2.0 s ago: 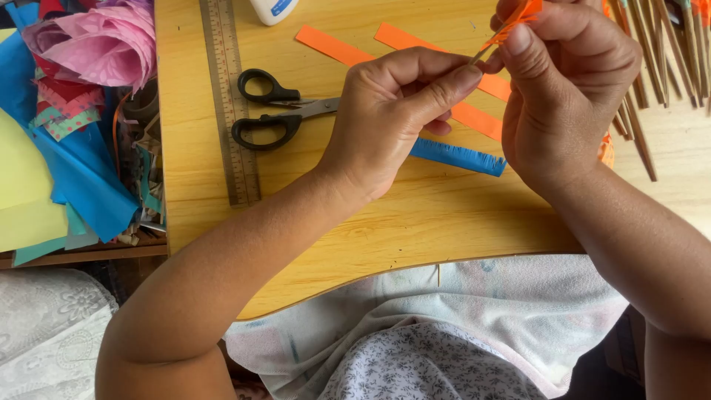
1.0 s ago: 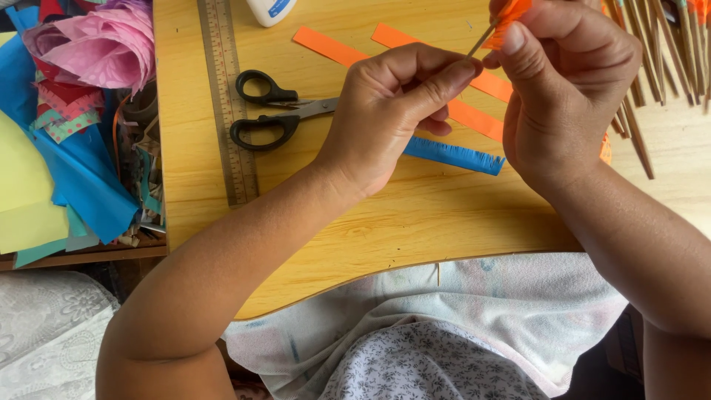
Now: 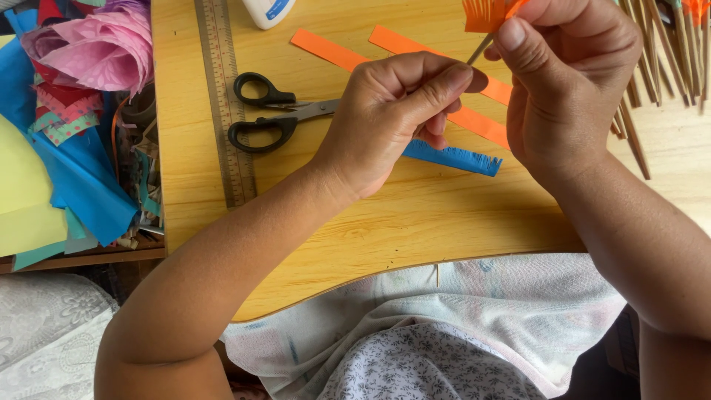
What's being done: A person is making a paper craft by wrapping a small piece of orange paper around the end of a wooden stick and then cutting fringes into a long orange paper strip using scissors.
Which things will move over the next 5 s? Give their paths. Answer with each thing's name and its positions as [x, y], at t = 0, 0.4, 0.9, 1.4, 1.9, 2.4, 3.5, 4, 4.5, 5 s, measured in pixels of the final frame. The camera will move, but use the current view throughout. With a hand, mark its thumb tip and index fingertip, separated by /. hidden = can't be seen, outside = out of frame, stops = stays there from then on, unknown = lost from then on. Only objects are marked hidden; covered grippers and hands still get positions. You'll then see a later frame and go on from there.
wooden stick: [473, 58] [473, 58] [448, 78] [451, 88] [449, 90] [453, 94] [464, 76] [460, 58] [455, 52] [454, 56]
small fringed orange paper: [491, 13] [496, 11] [485, 14] [469, 27] [463, 27] [458, 26] [443, 28] [443, 29] [440, 23] [439, 24]
left hand: [462, 76]/[478, 86] [463, 75]/[481, 89] [432, 37]/[436, 21] [444, 43]/[440, 38] [442, 47]/[437, 51] [449, 48]/[440, 48] [435, 38]/[432, 49] [430, 37]/[430, 49] [432, 37]/[431, 44] [430, 36]/[431, 39]
right hand: [500, 25]/[516, 20] [499, 29]/[518, 16] [489, 28]/[500, 20] [473, 42]/[478, 27] [464, 42]/[463, 36] [461, 44]/[463, 37] [459, 52]/[465, 40] [460, 50]/[460, 33] [460, 53]/[451, 30] [457, 63]/[454, 29]

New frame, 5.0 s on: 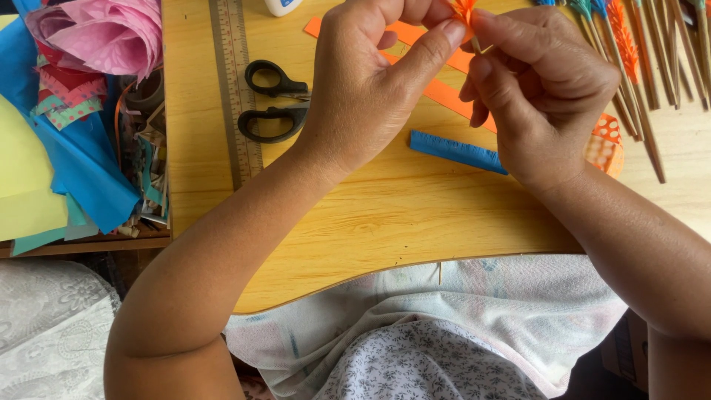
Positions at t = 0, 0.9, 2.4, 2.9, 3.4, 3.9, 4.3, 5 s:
wooden stick: [477, 48] [475, 51] [489, 35] [490, 34] [499, 16] [474, 60] [468, 64] [462, 54]
small fringed orange paper: [463, 13] [461, 11] [475, 18] [478, 17] outside [470, 2] [459, 7] [456, 13]
left hand: [455, 25]/[455, 29] [454, 25]/[457, 28] [456, 29]/[445, 40] [459, 24]/[447, 19] [449, 17]/[450, 28] [446, 5]/outside [448, 14]/[442, 6] [452, 15]/[448, 9]
right hand: [479, 55]/[478, 20] [474, 52]/[468, 17] [487, 42]/[495, 5] [493, 42]/[493, 6] [503, 29]/outside [480, 52]/[463, 18] [471, 57]/[455, 27] [471, 59]/[453, 22]

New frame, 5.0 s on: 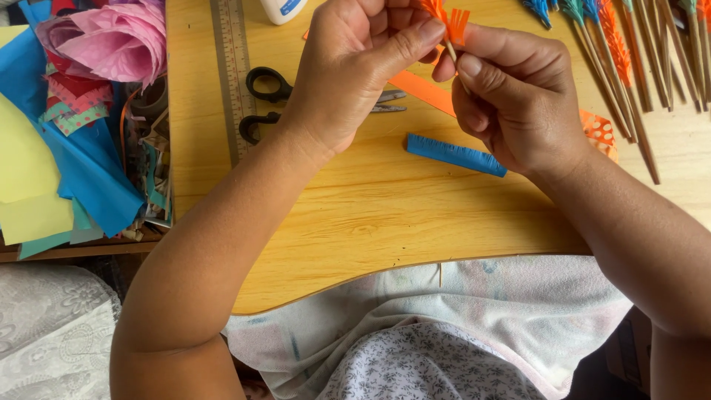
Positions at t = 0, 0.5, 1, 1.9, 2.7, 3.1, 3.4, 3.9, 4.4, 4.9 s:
wooden stick: [454, 60] [456, 54] [455, 54] [454, 51] [455, 52] [455, 53] [455, 52] [455, 50] [453, 51] [469, 49]
small fringed orange paper: [448, 21] [449, 21] [448, 22] [449, 22] [448, 23] [449, 22] [449, 21] [448, 21] [440, 20] [463, 14]
left hand: [442, 24]/[439, 18] [446, 24]/[435, 21] [440, 28]/[432, 16] [447, 35]/[442, 32] [450, 33]/[442, 35] [447, 30]/[435, 28] [448, 30]/[437, 27] [442, 26]/[431, 17] [441, 28]/[424, 17] [416, 22]/[424, 9]
right hand: [464, 65]/[446, 29] [457, 69]/[445, 35] [459, 67]/[444, 30] [461, 68]/[451, 26] [460, 65]/[444, 23] [463, 61]/[441, 23] [462, 63]/[442, 22] [461, 61]/[450, 16] [462, 64]/[447, 21] [474, 49]/[471, 14]

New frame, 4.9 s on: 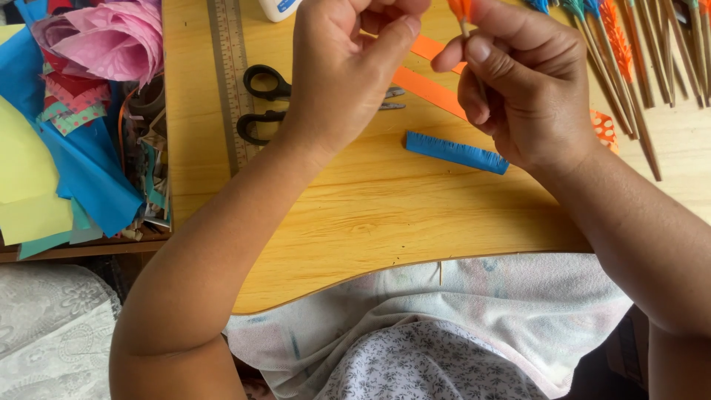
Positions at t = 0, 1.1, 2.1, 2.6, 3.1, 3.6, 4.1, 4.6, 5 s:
wooden stick: [468, 44] [490, 82] [472, 30] [476, 30] [472, 32] [473, 29] [464, 43] stops
small fringed orange paper: [461, 9] hidden [469, 10] [470, 12] [472, 14] [469, 11] [450, 22] [442, 23] [442, 22]
left hand: [413, 17]/[422, 4] [459, 30]/outside [388, 30]/[423, 14] [457, 30]/outside [445, 34]/[453, 3] [429, 16]/outside [455, 39]/[405, 29] [439, 34]/[382, 17] [436, 30]/[382, 19]
right hand: [473, 45]/[470, 9] [477, 37]/[501, 10] [466, 43]/[492, 22] [467, 38]/[481, 25] [463, 40]/[476, 35] [465, 40]/[480, 21] [452, 47]/[470, 15] [448, 48]/[466, 19] [450, 48]/[476, 32]

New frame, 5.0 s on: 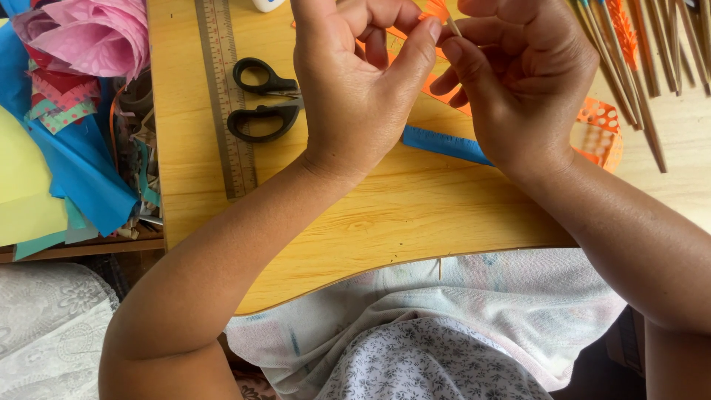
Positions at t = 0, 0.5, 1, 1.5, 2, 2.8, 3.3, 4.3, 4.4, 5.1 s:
wooden stick: [454, 29] [467, 22] [478, 16] [477, 14] [491, 51] [480, 48] [479, 47] [467, 40] stops
small fringed orange paper: [435, 10] [453, 5] [468, 1] [471, 2] hidden hidden hidden hidden hidden hidden
left hand: [430, 18]/[371, 7] [425, 24]/outside [399, 4]/outside outside/[405, 12] [477, 68]/[467, 60] [473, 75]/[465, 88] [478, 76]/[463, 93] [469, 71]/[449, 92] [477, 63]/[458, 92] [465, 69]/[466, 90]
right hand: [446, 38]/[472, 20] [458, 27]/[472, 23] [478, 21]/[480, 8] [478, 22]/[487, 10] [499, 13]/outside [487, 18]/[486, 6] [487, 19]/[485, 5] [467, 42]/outside [464, 44]/outside [471, 22]/[500, 1]

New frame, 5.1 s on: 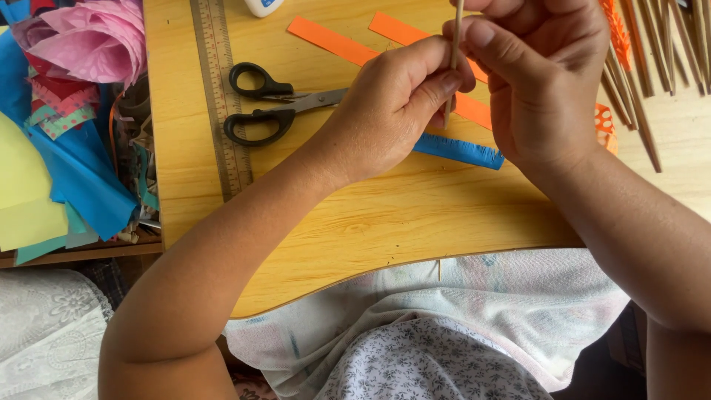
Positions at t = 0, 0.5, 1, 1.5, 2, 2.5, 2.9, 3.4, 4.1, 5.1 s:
wooden stick: [455, 47] [463, 62] [448, 72] [442, 77] [455, 74] [466, 55] [470, 53] [472, 56] [473, 57] [477, 59]
left hand: [459, 73]/[460, 93] [443, 41]/[433, 28] [422, 12]/[426, 28] [419, 19]/[421, 35] outside/[400, 42] [465, 92]/[454, 108] [458, 94]/[436, 106] [457, 99]/[434, 106] [463, 101]/[437, 107] [468, 103]/[446, 119]
right hand: [464, 27]/[491, 6] [459, 36]/[495, 7] [440, 53]/[493, 10] [437, 59]/[487, 14] [452, 45]/outside [487, 9]/[513, 25] [498, 1]/[518, 17] outside/[526, 15] outside/[524, 43] outside/[525, 41]

